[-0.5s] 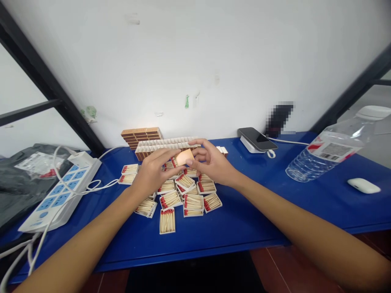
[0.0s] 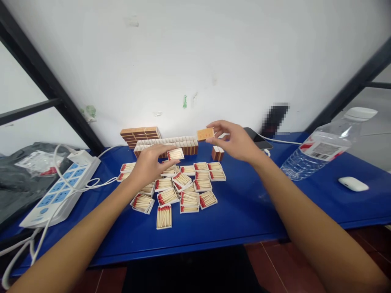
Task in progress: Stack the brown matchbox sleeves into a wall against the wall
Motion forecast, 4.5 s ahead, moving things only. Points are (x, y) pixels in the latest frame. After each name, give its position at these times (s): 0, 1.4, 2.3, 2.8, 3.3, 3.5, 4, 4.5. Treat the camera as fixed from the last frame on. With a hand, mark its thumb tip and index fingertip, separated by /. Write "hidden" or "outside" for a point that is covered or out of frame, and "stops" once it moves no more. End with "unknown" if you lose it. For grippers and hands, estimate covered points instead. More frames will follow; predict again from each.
brown matchbox sleeve: (205, 133) (207, 148) stops
white tray of matches: (176, 154) (190, 160) stops
brown matchbox sleeve: (216, 153) (213, 155) (192, 147) (189, 149) (191, 146) (192, 146) (195, 145) (208, 139)
left hand: (179, 161)/(178, 148) (186, 152)/(188, 152) (195, 156)/(195, 142) (190, 155)/(191, 145) (188, 153)/(190, 143) (188, 154)/(188, 141) (192, 155)/(188, 142) (186, 154)/(184, 148)
right hand: (207, 142)/(206, 130) (212, 157)/(210, 147) (194, 159)/(191, 146) (192, 148)/(197, 145) (193, 147)/(196, 146) (194, 146)/(199, 143) (196, 151)/(193, 142) (210, 145)/(207, 136)

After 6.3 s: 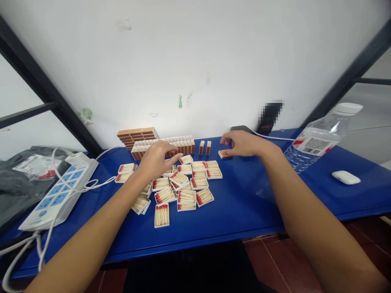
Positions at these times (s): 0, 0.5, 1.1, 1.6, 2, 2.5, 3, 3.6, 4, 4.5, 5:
brown matchbox sleeve: (208, 148) (208, 148) (208, 148) (208, 148) (208, 148) (208, 148) (208, 148) (208, 148) (208, 148) (203, 145) (199, 146)
brown matchbox sleeve: (225, 153) (209, 153) (186, 150) (189, 152) (189, 149) (198, 147) (222, 132) (218, 147) (212, 146) (207, 144) (203, 145)
white tray of matches: hidden hidden hidden (179, 153) (181, 152) (184, 152) (187, 163) (187, 163) (186, 167) stops
left hand: (182, 155)/(180, 153) (189, 161)/(185, 152) (187, 158)/(182, 151) (187, 160)/(187, 147) (187, 160)/(185, 148) (187, 159)/(185, 153) (187, 169)/(186, 162) (187, 165)/(186, 161) (178, 150)/(177, 148) (135, 130)/(131, 138) (136, 135)/(123, 149)
right hand: (222, 155)/(221, 147) (211, 160)/(208, 154) (190, 157)/(192, 146) (191, 142)/(191, 150) (192, 153)/(188, 148) (200, 155)/(196, 143) (218, 136)/(219, 130) (216, 153)/(216, 142) (208, 152)/(206, 140) (199, 151)/(200, 140) (196, 152)/(196, 141)

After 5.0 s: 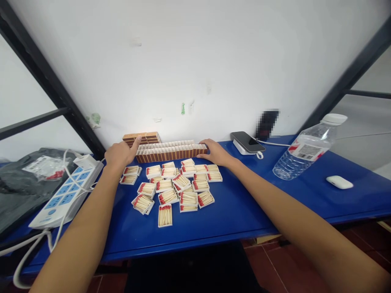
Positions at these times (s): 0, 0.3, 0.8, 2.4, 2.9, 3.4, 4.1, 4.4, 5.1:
bunch of brown matchboxes: (142, 138) (142, 138) (142, 138) (137, 137) (137, 136) (139, 137) (136, 135) stops
left hand: (141, 139)/(128, 152) (142, 141)/(135, 160) (150, 161)/(135, 163) (130, 131)/(126, 143) (127, 130)/(125, 138) (133, 133)/(130, 140) (133, 128)/(129, 134) unknown
right hand: (197, 156)/(198, 145) (197, 156)/(199, 144) (201, 157)/(206, 149) (146, 134)/(151, 137) unknown

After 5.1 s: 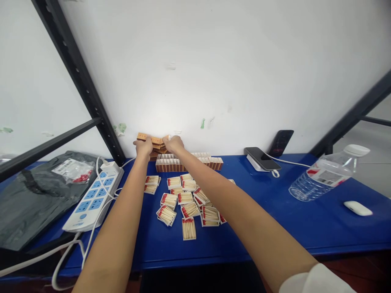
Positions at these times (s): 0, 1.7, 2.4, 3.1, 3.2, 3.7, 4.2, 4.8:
bunch of brown matchboxes: (155, 143) (278, 190) (290, 202) stops
brown matchbox sleeve: hidden hidden hidden (217, 168) (206, 168) (205, 170) (213, 162) (220, 158)
white tray of matches: hidden hidden hidden hidden hidden (196, 172) (192, 167) (187, 175)
left hand: (148, 136)/(141, 139) (273, 173)/(259, 171) (318, 241)/(305, 207) (216, 176)/(214, 162) (208, 175)/(207, 164) (205, 177)/(204, 166) (196, 174)/(192, 164) (189, 176)/(188, 172)
right hand: (163, 139)/(170, 142) (309, 193)/(304, 192) (309, 215)/(317, 209) (221, 175)/(215, 164) (211, 172)/(206, 162) (209, 175)/(210, 171) (217, 164)/(216, 156) (223, 159)/(223, 156)

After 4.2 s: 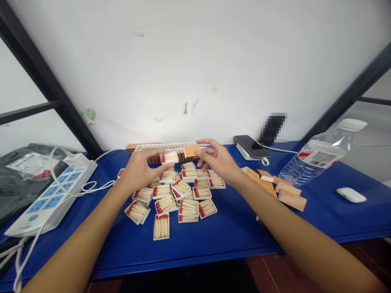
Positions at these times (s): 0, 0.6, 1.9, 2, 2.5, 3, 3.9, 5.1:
brown matchbox sleeve: (192, 151) (202, 147) hidden hidden hidden hidden (217, 160) (217, 160)
white tray of matches: (169, 157) (167, 167) hidden hidden hidden hidden (167, 167) (167, 167)
brown matchbox sleeve: hidden hidden (196, 167) (192, 171) (185, 163) (191, 160) (206, 146) (207, 150)
white tray of matches: hidden hidden (188, 168) (184, 172) (177, 165) (180, 164) (162, 187) (161, 191)
left hand: (171, 164)/(169, 154) (168, 167)/(168, 163) (191, 179)/(189, 159) (192, 179)/(190, 162) (186, 172)/(182, 158) (185, 172)/(183, 157) (158, 196)/(162, 183) (160, 156)/(155, 159)
right hand: (195, 151)/(197, 144) (206, 147)/(206, 144) (201, 177)/(193, 165) (197, 179)/(189, 165) (191, 168)/(194, 166) (195, 163)/(199, 163) (209, 146)/(211, 150) (214, 152)/(211, 142)

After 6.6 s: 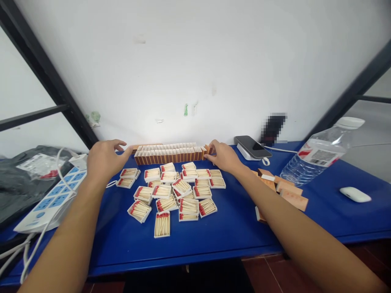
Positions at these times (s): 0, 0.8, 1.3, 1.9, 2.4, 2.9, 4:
brown matchbox: hidden hidden hidden hidden hidden (248, 173) (179, 167)
left hand: (133, 147)/(127, 147) (138, 156)/(131, 160) (138, 158)/(133, 161) (143, 160)/(137, 164) (140, 158)/(135, 161) (137, 154)/(131, 156) (173, 179)/(174, 162)
right hand: (206, 156)/(209, 151) (204, 156)/(204, 145) (203, 157)/(202, 148) (202, 158)/(201, 148) (205, 154)/(205, 145) (229, 140)/(233, 140) (178, 176)/(174, 163)

